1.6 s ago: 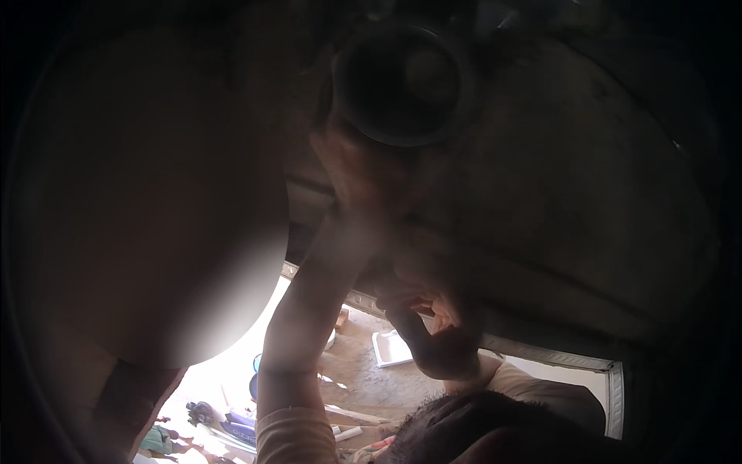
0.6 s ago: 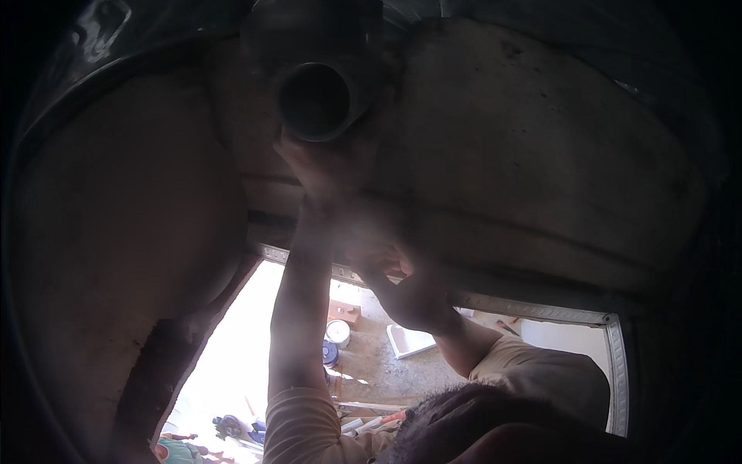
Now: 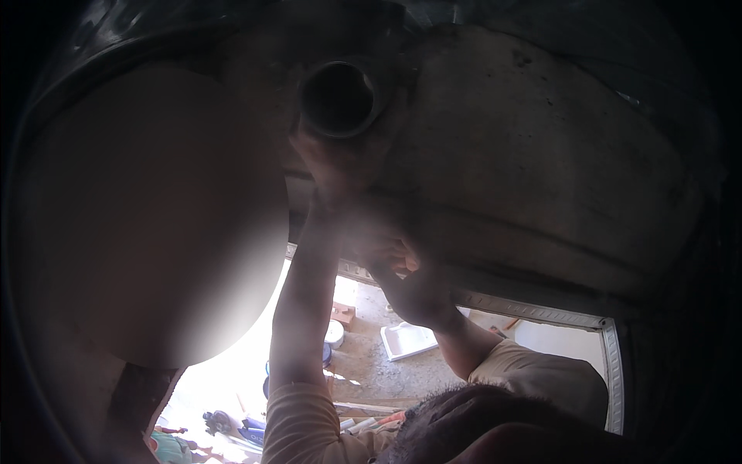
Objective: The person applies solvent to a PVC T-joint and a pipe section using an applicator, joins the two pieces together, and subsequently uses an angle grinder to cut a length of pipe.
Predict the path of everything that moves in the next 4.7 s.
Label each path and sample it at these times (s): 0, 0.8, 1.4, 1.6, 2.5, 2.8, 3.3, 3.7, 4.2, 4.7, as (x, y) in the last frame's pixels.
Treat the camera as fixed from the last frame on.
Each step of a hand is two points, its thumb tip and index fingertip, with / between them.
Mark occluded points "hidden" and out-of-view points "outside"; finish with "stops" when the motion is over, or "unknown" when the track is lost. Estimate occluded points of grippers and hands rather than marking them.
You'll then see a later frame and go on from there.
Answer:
gray PVC T-joint: (344, 84) (325, 103) (251, 200) (250, 296) (335, 426) (314, 445) (300, 435) (306, 459) outside (319, 463)
short white PVC pipe section: hidden hidden hidden hidden (319, 343) (305, 364) (282, 425) (314, 451) (305, 460) (304, 457)
left hand: (403, 95)/(357, 78) (391, 110)/(340, 85) (323, 230)/(251, 207) (315, 303)/(253, 288) (335, 427)/(323, 418) (303, 448)/(305, 434) (288, 442)/(286, 430) (297, 462)/(294, 453) outside/(314, 463) outside/(312, 460)
right hand: (363, 262)/(366, 230) (375, 255)/(375, 223) (381, 242)/(376, 202) (373, 237)/(358, 191) (302, 355)/(303, 349) (296, 377)/(298, 369) (307, 430)/(290, 419) (315, 445)/(306, 441) (333, 454)/(327, 453) (333, 451)/(328, 452)

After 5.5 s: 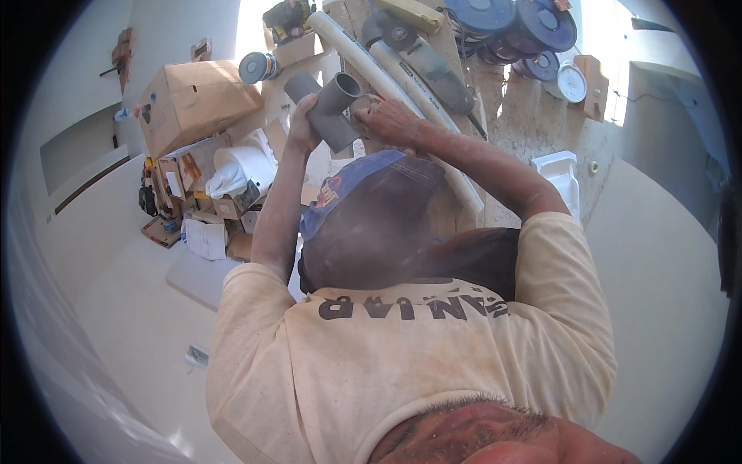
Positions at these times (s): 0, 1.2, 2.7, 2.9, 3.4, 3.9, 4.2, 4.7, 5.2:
gray PVC T-joint: (326, 108) (351, 90) (482, 338) (464, 337) (451, 329) (457, 332) (473, 338) (462, 320) (456, 313)
short white PVC pipe section: (332, 67) (381, 84) (487, 328) (474, 324) (457, 321) (455, 324) (455, 324) (438, 309) (436, 315)
solvent can with orange label: (364, 116) (405, 145) (446, 326) (442, 329) (438, 324) stops
left hand: (311, 95)/(332, 91) (319, 68)/(374, 55) (469, 324)/(470, 313) (453, 326)/(452, 317) (432, 321)/(443, 306) (452, 311)/(458, 302) (470, 312)/(475, 303) (456, 296)/(467, 281) (452, 288)/(475, 274)
right hand: (368, 126)/(361, 116) (401, 162)/(400, 145) (438, 329)/(439, 335) (433, 330)/(435, 337) (426, 328)/(429, 335) (432, 331)/(429, 336) (424, 329)/(415, 330) (423, 288)/(422, 298) (424, 333)/(414, 337)

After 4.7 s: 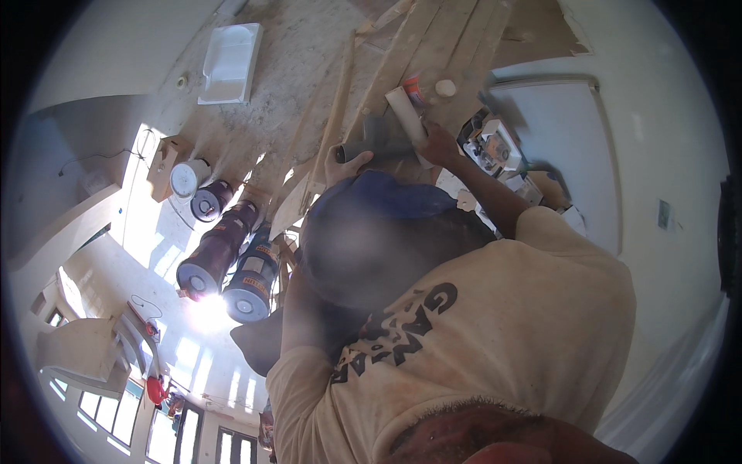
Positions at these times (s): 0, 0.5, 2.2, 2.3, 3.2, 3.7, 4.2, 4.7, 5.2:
solvent can with orange label: (425, 89) (425, 89) (330, 117) (331, 119) (309, 119) (301, 134) (310, 132) (384, 97) (428, 68)
solvent cap with applicator: (445, 88) (445, 88) (356, 106) (356, 110) (346, 93) (343, 107) (364, 89) (428, 70) (451, 70)
left hand: (371, 151)/(351, 144) (374, 149)/(337, 141) (293, 96)/(348, 88) (293, 96)/(347, 88) (277, 95)/(327, 80) (274, 100)/(326, 88) (282, 100)/(329, 85) (357, 60)/(386, 66) (388, 142)/(362, 127)
right hand: (413, 143)/(425, 122) (450, 99)/(470, 92) (354, 125)/(356, 95) (354, 126)/(354, 95) (350, 114)/(342, 78) (361, 123)/(345, 107) (378, 103)/(355, 81) (405, 101)/(415, 47) (431, 80)/(450, 52)

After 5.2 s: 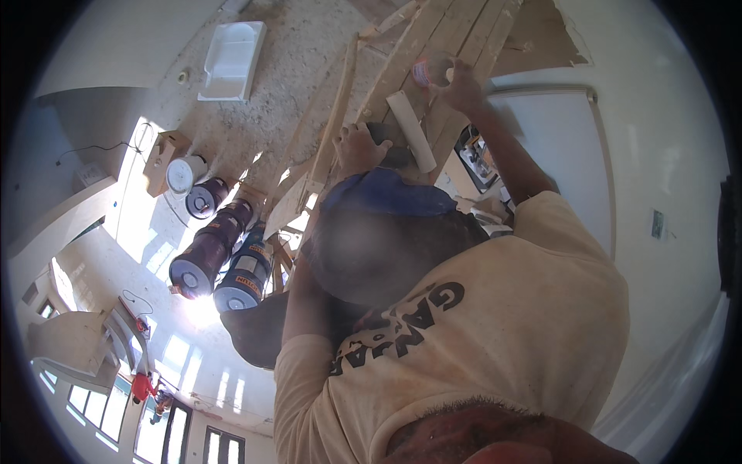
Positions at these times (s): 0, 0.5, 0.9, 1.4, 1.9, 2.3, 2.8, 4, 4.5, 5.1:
gray PVC T-joint: (385, 144) (379, 140) (373, 130) (365, 120) (359, 118) (359, 118) (354, 117) (356, 117) (357, 120) (359, 125)
solvent cap with applicator: (451, 75) (457, 78) (468, 75) (444, 83) (395, 100) (387, 97) (389, 100) (387, 103) (468, 65) (454, 78)
left hand: (386, 144)/(361, 129) (384, 153)/(364, 130) (378, 144)/(367, 114) (368, 134)/(365, 102) (366, 134)/(365, 100) (366, 132)/(365, 101) (364, 134)/(366, 105) (365, 133)/(363, 104) (361, 137)/(353, 108) (363, 140)/(353, 115)
right hand: (431, 85)/(450, 58) (452, 81)/(457, 66) (468, 77)/(475, 65) (453, 89)/(454, 72) (405, 112)/(395, 86) (395, 110)/(382, 84) (393, 109)/(391, 89) (393, 116)/(385, 92) (464, 72)/(472, 54) (450, 81)/(452, 70)

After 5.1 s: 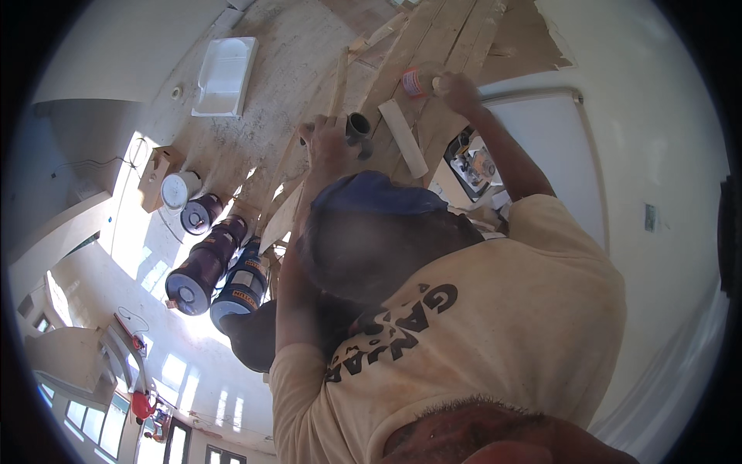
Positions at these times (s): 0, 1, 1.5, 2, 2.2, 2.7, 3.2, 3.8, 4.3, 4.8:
gray PVC T-joint: (351, 131) (349, 165) (358, 126) (350, 111) (353, 108) (345, 103) (334, 100) (329, 98) (325, 103) (338, 103)
solvent cap with applicator: (439, 85) (438, 87) (450, 85) (468, 87) (431, 97) (383, 114) (375, 111) (380, 107) (462, 80) (437, 86)
left hand: (356, 146)/(345, 123) (341, 170)/(336, 148) (360, 147)/(353, 121) (341, 130)/(338, 99) (343, 128)/(340, 96) (337, 124)/(335, 93) (330, 120)/(308, 96) (324, 118)/(303, 96) (331, 127)/(309, 117) (357, 126)/(325, 108)
right hand: (435, 87)/(437, 77) (435, 88)/(435, 73) (447, 87)/(452, 74) (469, 90)/(476, 80) (434, 105)/(438, 85) (382, 124)/(384, 96) (373, 113)/(381, 103) (380, 120)/(386, 92) (459, 83)/(470, 70) (437, 90)/(437, 76)

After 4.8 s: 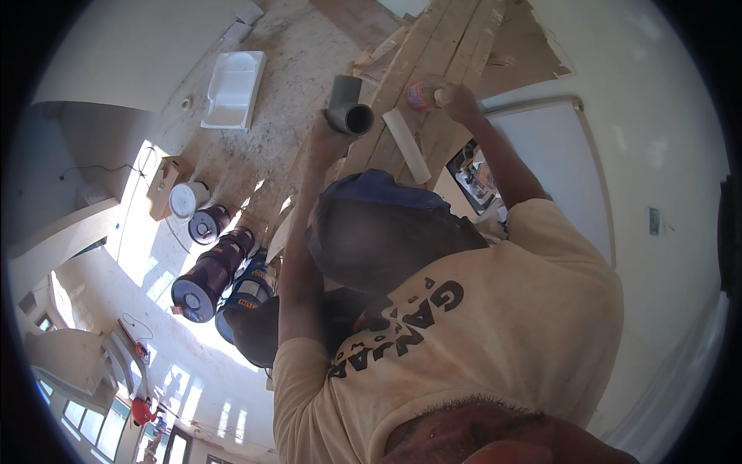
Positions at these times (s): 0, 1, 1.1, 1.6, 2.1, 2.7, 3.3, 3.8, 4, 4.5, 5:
gray PVC T-joint: (347, 110) (343, 106) (345, 106) (345, 103) (345, 100) (336, 95) (325, 92) (330, 93) stops
solvent cap with applicator: (442, 96) (448, 96) (455, 94) (458, 94) (393, 107) (387, 108) (394, 103) (389, 108) (391, 107) (392, 97) (468, 80)
left hand: (365, 132)/(335, 114) (363, 126)/(330, 108) (365, 126)/(333, 108) (367, 123)/(333, 104) (366, 120)/(330, 100) (356, 113)/(318, 94) (343, 108)/(305, 91) (349, 110)/(311, 91) (352, 111)/(313, 92) (349, 115)/(317, 96) (349, 120)/(322, 104)
right hand: (442, 101)/(441, 87) (447, 97)/(449, 87) (451, 96)/(456, 86) (460, 98)/(464, 89) (391, 119)/(396, 90) (382, 116)/(389, 89) (392, 107)/(400, 93) (391, 114)/(397, 97) (392, 112)/(398, 102) (397, 116)/(403, 90) (464, 87)/(472, 70)

